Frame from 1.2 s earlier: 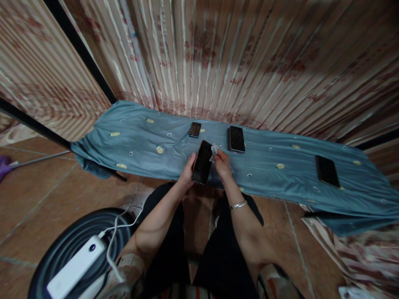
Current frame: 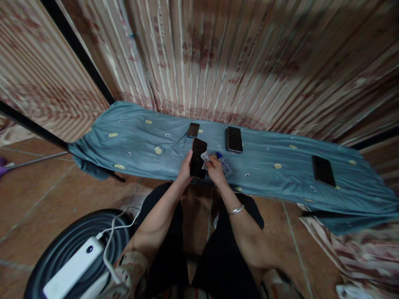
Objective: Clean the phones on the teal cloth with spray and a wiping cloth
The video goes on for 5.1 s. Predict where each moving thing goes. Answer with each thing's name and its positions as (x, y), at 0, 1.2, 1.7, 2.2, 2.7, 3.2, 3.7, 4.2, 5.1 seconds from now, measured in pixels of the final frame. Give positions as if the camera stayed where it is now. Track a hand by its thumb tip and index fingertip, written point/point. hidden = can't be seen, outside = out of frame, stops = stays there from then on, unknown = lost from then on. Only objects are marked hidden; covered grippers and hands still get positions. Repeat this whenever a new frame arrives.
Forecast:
folding phone with checkered case: (198, 159) (196, 156) (192, 155) (193, 153) (192, 153) (196, 152) (200, 152) (204, 152) (207, 165)
white wiping cloth: (205, 159) (202, 166) (200, 166) (195, 168) (195, 168) (199, 160) (200, 153) (204, 147) (216, 144)
left hand: (192, 149)/(200, 147) (186, 145)/(201, 147) (182, 146)/(196, 147) (180, 147)/(197, 148) (184, 148)/(202, 149) (192, 145)/(201, 157) unknown
right hand: (206, 162)/(201, 161) (204, 170)/(199, 167) (201, 174)/(198, 163) (197, 172)/(192, 166) (194, 170)/(191, 164) (197, 164)/(195, 157) (198, 156)/(198, 149) (203, 152)/(203, 144) (217, 146)/(216, 141)

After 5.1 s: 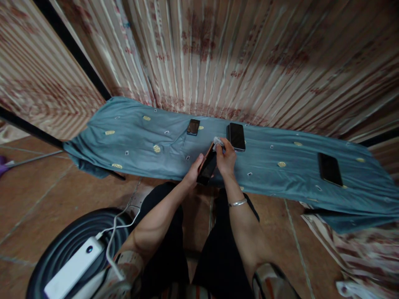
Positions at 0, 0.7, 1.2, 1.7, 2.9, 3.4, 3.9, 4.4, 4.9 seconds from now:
folding phone with checkered case: (208, 164) (203, 166) (202, 166) hidden (202, 159) (200, 157) (198, 156) (195, 153) (189, 151)
white wiping cloth: (217, 142) (208, 146) (202, 154) (208, 144) (216, 147) (210, 153) (208, 157) (204, 165) (198, 176)
right hand: (218, 144)/(217, 139) (212, 155)/(205, 144) (206, 161)/(197, 153) (213, 153)/(207, 141) (215, 150)/(210, 147) (209, 155)/(204, 153) (207, 159)/(202, 157) (202, 166)/(198, 165) (194, 172)/(194, 174)

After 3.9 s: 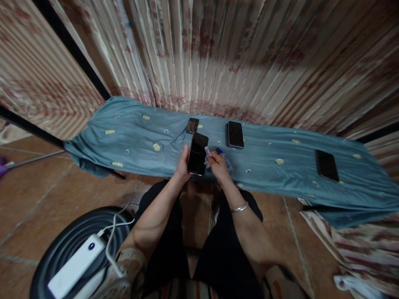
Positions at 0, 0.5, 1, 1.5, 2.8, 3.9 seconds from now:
folding phone with checkered case: (198, 154) (194, 151) (189, 149) (188, 149) (204, 164) (203, 164)
white wiping cloth: (208, 154) (203, 163) (197, 173) (192, 176) (222, 146) (198, 162)
left hand: (187, 142)/(202, 145) (183, 141)/(199, 142) (177, 138)/(190, 141) (178, 141)/(191, 144) (192, 150)/(208, 154) (192, 149)/(209, 153)
right hand: (207, 157)/(201, 155) (201, 163)/(198, 163) (194, 170)/(194, 171) (188, 171)/(189, 175) (221, 148)/(219, 141) (204, 169)/(192, 163)

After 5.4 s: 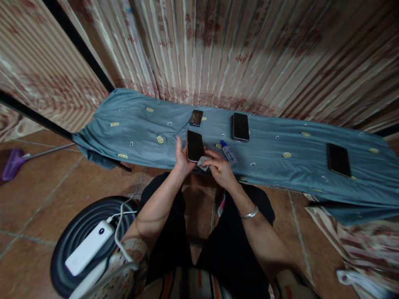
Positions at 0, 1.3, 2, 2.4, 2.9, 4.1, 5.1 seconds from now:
folding phone with checkered case: (195, 146) (208, 157) (201, 157) (197, 155) (193, 153) (217, 146) (241, 121)
white wiping cloth: (203, 163) hidden (217, 150) (208, 155) (212, 151) (225, 166) (247, 135)
left hand: (178, 137)/(197, 137) (200, 151)/(210, 150) (190, 146)/(202, 147) (184, 142)/(197, 145) (180, 139)/(193, 141) (207, 133)/(217, 134) (235, 133)/(233, 126)
right hand: (210, 166)/(200, 168) (225, 136)/(223, 145) (216, 153)/(210, 152) (206, 161)/(200, 156) (212, 157)/(206, 155) (220, 153)/(220, 157) (244, 123)/(246, 129)

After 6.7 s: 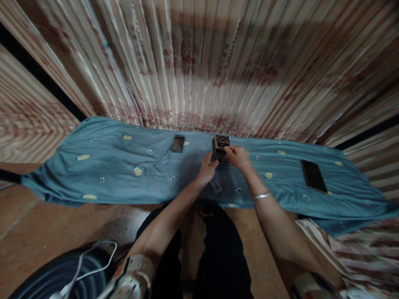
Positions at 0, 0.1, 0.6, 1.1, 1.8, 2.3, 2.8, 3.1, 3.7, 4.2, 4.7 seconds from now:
white wiping cloth: hidden hidden (196, 170) (192, 171) (186, 169) (188, 172) (188, 173) stops
clear spray bottle with blue cap: (216, 184) (216, 184) (216, 184) (216, 184) (210, 173) (204, 180) (195, 179) (196, 176) (192, 178) (198, 173) (204, 172)
left hand: (217, 161)/(216, 152) (214, 164)/(212, 156) (190, 163)/(196, 166) (192, 170)/(190, 175) (185, 163)/(185, 166) (186, 168)/(187, 169) (188, 172)/(189, 170) (186, 172)/(187, 170) (185, 173)/(187, 171) (183, 171)/(186, 169) (181, 173)/(184, 171)
right hand: (224, 148)/(223, 153) (217, 149)/(216, 158) (197, 162)/(196, 158) (204, 161)/(202, 156) (207, 172)/(206, 171) (205, 172)/(199, 164) (195, 181)/(190, 164) (197, 180)/(190, 165) (195, 180)/(188, 166) (200, 176)/(196, 162) (199, 169)/(200, 159)

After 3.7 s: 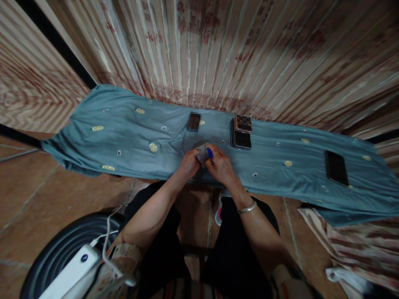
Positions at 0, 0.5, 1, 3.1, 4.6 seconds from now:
white wiping cloth: (202, 154) (202, 153) (203, 155) (221, 149) (213, 145)
clear spray bottle with blue cap: (211, 157) (217, 153) (223, 152) hidden hidden
small black phone: (194, 122) (194, 122) (194, 122) hidden (211, 162)
right hand: (211, 160)/(204, 146) (216, 157)/(212, 142) (216, 149)/(216, 139) (228, 142)/(222, 148) (212, 147)/(206, 145)

